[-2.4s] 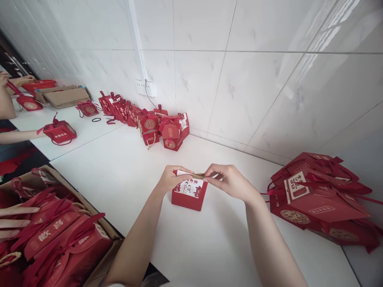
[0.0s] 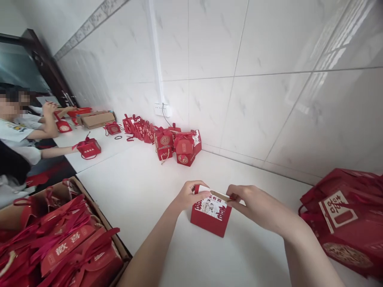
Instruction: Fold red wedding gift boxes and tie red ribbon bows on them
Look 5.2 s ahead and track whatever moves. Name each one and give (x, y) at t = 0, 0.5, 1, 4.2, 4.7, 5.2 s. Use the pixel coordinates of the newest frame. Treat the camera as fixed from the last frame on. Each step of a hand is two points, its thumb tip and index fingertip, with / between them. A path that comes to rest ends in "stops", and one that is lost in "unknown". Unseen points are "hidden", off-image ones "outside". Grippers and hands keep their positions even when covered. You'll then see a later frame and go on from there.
red triangular gift box with white label: (211, 211) (215, 206) (220, 199) (219, 192) stops

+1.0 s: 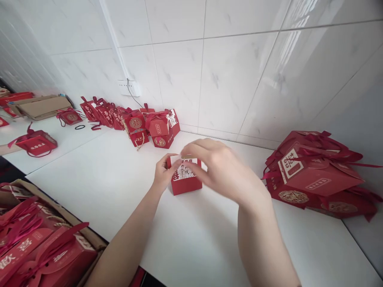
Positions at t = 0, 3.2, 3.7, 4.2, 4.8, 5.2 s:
red triangular gift box with white label: (186, 175) (191, 169) stops

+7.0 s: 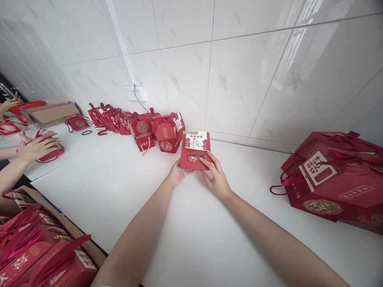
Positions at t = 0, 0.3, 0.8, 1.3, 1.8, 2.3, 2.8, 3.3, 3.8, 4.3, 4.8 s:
red triangular gift box with white label: (195, 151) (197, 150) (202, 153) (199, 156) (202, 163) (202, 161) (203, 154) (203, 154) (201, 162) (204, 164) (204, 159)
left hand: (185, 156)/(192, 154) (184, 155)/(189, 151) (192, 155)/(194, 151) (190, 154)/(190, 150) (199, 161)/(186, 143) (196, 157)/(192, 147) (193, 156)/(196, 150) (191, 156)/(194, 149) (196, 162)/(193, 152) (190, 158)/(197, 154) (195, 156)/(195, 153)
right hand: (203, 173)/(202, 157) (205, 167)/(207, 152) (214, 158)/(210, 155) (215, 157)/(210, 157) (216, 158)/(212, 155) (213, 158)/(211, 154) (214, 158)/(210, 152) (213, 159)/(212, 152) (212, 163)/(211, 157) (219, 159)/(210, 157) (213, 159)/(212, 153)

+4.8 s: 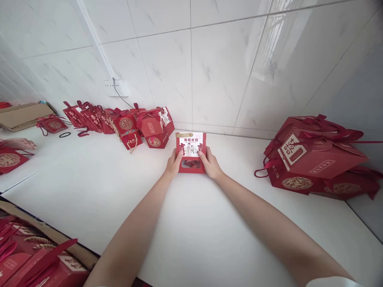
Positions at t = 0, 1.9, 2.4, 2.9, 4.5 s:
right hand: (200, 151)/(199, 146) (193, 167)/(204, 146) (192, 165)/(203, 146) (192, 165)/(202, 146) (195, 157)/(198, 143)

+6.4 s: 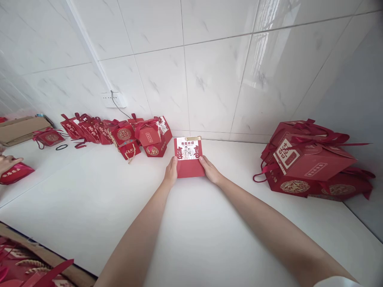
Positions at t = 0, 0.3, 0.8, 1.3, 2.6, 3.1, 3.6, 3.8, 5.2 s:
red triangular gift box with white label: (189, 156) (196, 151) (187, 152) (185, 153) (186, 155) stops
left hand: (175, 157)/(182, 155) (194, 167)/(184, 150) (177, 159)/(185, 154) (176, 158)/(182, 154) (172, 155)/(179, 152) (176, 156)/(179, 152) stops
right hand: (200, 156)/(195, 155) (202, 155)/(202, 152) (199, 157)/(194, 151) (199, 160)/(193, 156) (199, 160)/(197, 160) (199, 159)/(198, 160) (200, 159)/(197, 160) (200, 159)/(197, 159) (200, 159)/(200, 153)

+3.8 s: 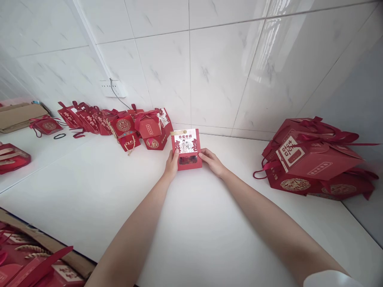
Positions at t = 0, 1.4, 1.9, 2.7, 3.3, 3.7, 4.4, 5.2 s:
red triangular gift box with white label: (187, 149) (188, 150) (194, 159) (193, 151) (188, 153) (187, 152) (185, 151) (187, 154)
right hand: (200, 153)/(197, 154) (200, 154)/(200, 148) (195, 152)/(190, 142) (206, 150)/(198, 148) (196, 159)/(194, 145) (197, 159)/(194, 146) (199, 154)/(196, 149) (195, 164)/(190, 153)

